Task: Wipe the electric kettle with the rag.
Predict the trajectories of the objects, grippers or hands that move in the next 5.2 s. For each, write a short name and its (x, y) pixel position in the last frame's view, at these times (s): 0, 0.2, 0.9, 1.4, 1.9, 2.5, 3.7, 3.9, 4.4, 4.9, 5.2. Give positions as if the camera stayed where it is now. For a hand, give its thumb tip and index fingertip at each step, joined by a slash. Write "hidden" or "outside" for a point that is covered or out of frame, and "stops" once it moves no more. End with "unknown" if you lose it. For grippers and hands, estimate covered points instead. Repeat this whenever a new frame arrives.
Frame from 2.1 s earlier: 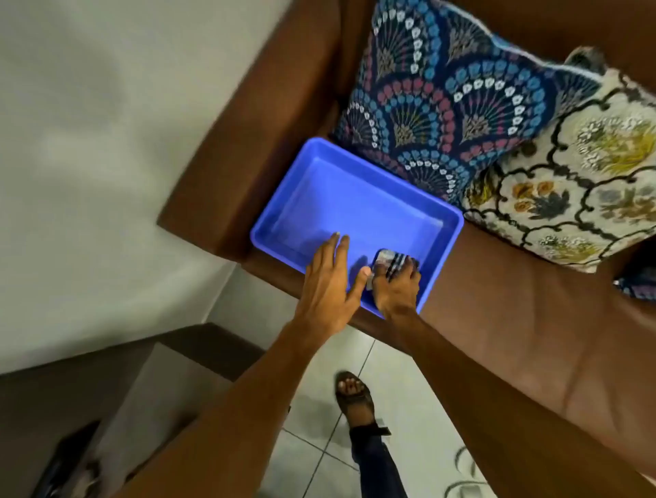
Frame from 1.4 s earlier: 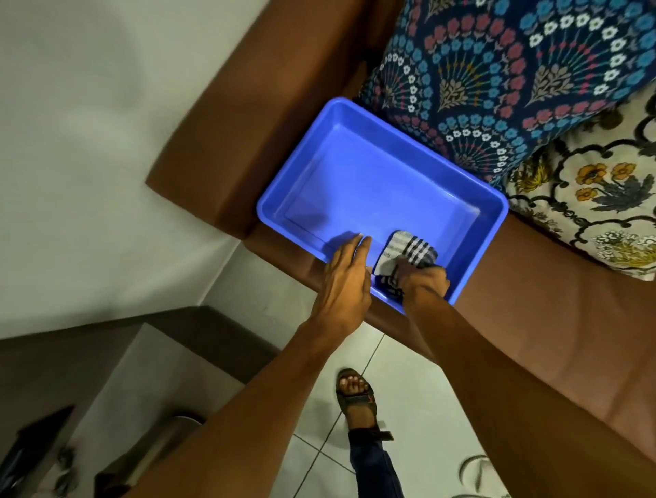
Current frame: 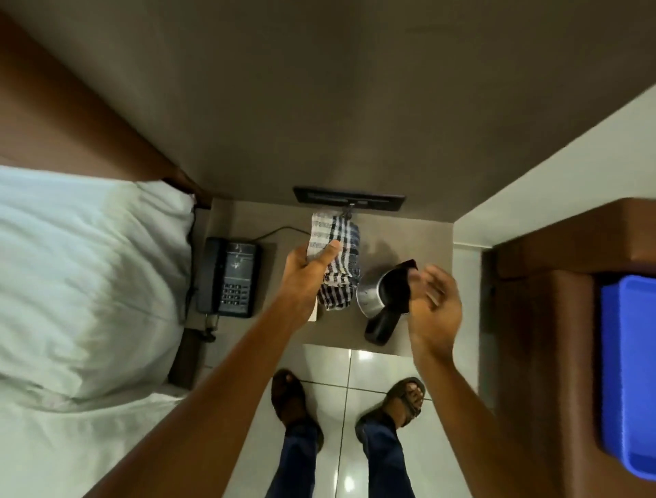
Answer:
checked cloth rag: (336, 259) (320, 287) (377, 297) (355, 298) (341, 254) (381, 259) (387, 311) (338, 294) (385, 306) (305, 318) (285, 316)
steel electric kettle with black handle: (387, 295) (387, 295) (406, 293) (388, 248) (384, 252) (380, 261) (381, 282) (385, 287) (378, 282) (399, 284) (405, 306)
left hand: (340, 246)/(339, 248) (319, 274)/(316, 270) (374, 321)/(376, 295) (349, 316)/(353, 293) (340, 281)/(340, 255) (370, 280)/(386, 253) (394, 330)/(401, 314) (335, 319)/(336, 293) (400, 332)/(401, 315) (298, 319)/(295, 302) (277, 314)/(272, 298)
right hand: (410, 281)/(421, 272) (402, 320)/(406, 335) (430, 306)/(411, 303) (432, 270)/(406, 271) (424, 270)/(395, 274) (428, 286)/(402, 290) (433, 315)/(403, 320) (432, 311)/(405, 311) (427, 307)/(395, 292) (430, 293)/(420, 291) (420, 321)/(415, 332)

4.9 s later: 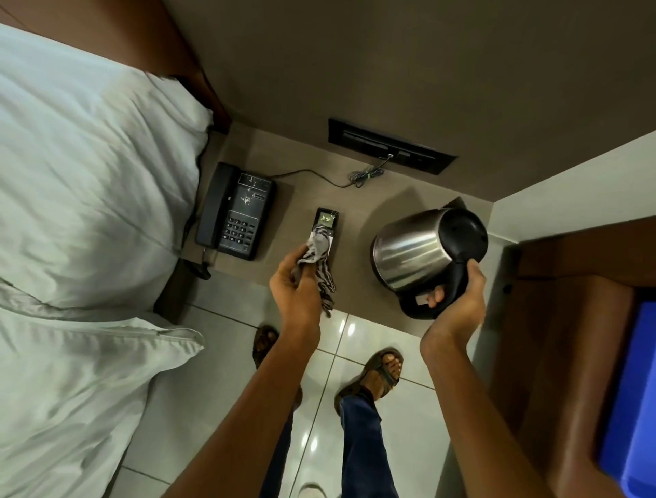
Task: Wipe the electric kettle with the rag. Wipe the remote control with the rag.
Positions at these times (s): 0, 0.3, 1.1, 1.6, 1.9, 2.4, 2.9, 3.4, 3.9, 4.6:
checked cloth rag: (319, 265) (295, 258) (280, 244) (280, 231) (274, 224) (324, 148) (328, 214) (348, 188) (357, 137) (324, 264)
steel electric kettle with black handle: (428, 252) (429, 277) (420, 268) stops
white and black remote control: (324, 230) (324, 230) (324, 230) (320, 233) (319, 228) (331, 204) (331, 196) (337, 201) (337, 192) (343, 204)
left hand: (310, 265)/(311, 244) (287, 255)/(285, 235) (274, 238)/(275, 218) (274, 224)/(277, 207) (267, 217)/(270, 202) (306, 158)/(318, 141) (309, 230)/(325, 217) (323, 200)/(345, 187) (328, 146)/(353, 133) (298, 271)/(322, 262)
right hand: (471, 264)/(453, 263) (446, 295)/(438, 306) (334, 302)/(345, 300) (294, 252)/(340, 242) (296, 253)/(328, 241) (345, 207)/(325, 201) (343, 215)/(316, 203) (344, 211)/(322, 196) (347, 198)/(320, 180) (357, 209)/(323, 206)

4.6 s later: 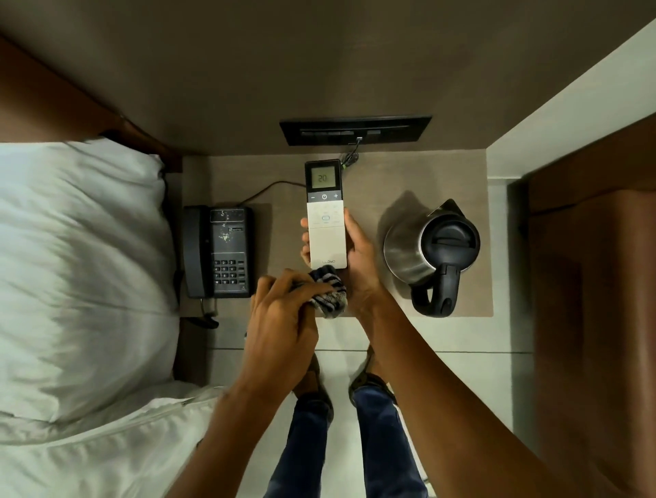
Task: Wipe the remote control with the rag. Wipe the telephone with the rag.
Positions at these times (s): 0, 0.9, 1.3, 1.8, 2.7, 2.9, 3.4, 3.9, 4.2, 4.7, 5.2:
checked cloth rag: (327, 291) (293, 310) (284, 319) (268, 309) (241, 225) (235, 257) (234, 233) (235, 222) (231, 294) (237, 263) (234, 345)
white and black remote control: (326, 215) (323, 238) (323, 239) (323, 240) (326, 244) stops
left hand: (302, 308)/(325, 289) (273, 325)/(290, 311) (265, 333)/(284, 318) (246, 324)/(267, 307) (228, 250)/(230, 213) (230, 280)/(230, 250) (227, 259)/(227, 225) (227, 248)/(234, 211) (218, 314)/(231, 287) (234, 286)/(238, 255) (228, 340)/(237, 325)
right hand: (343, 214)/(306, 220) (306, 263)/(333, 243) (304, 262)/(336, 244) (306, 260)/(339, 247) (243, 269)/(250, 253) (252, 273)/(261, 262) (248, 271)/(254, 265) (243, 267)/(249, 251) (243, 267)/(257, 252) (249, 278)/(258, 261) (258, 268)/(265, 265)

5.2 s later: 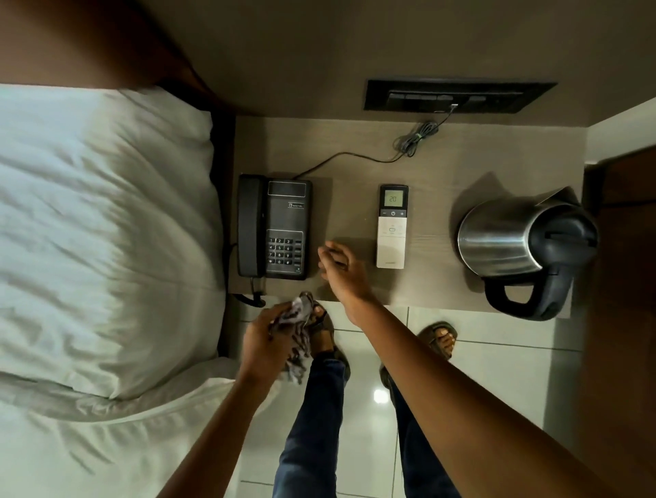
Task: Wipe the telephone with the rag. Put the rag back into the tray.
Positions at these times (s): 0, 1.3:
checked cloth rag: (295, 331) outside
left hand: (289, 324)/(299, 309) outside
right hand: (319, 249)/(324, 244) outside

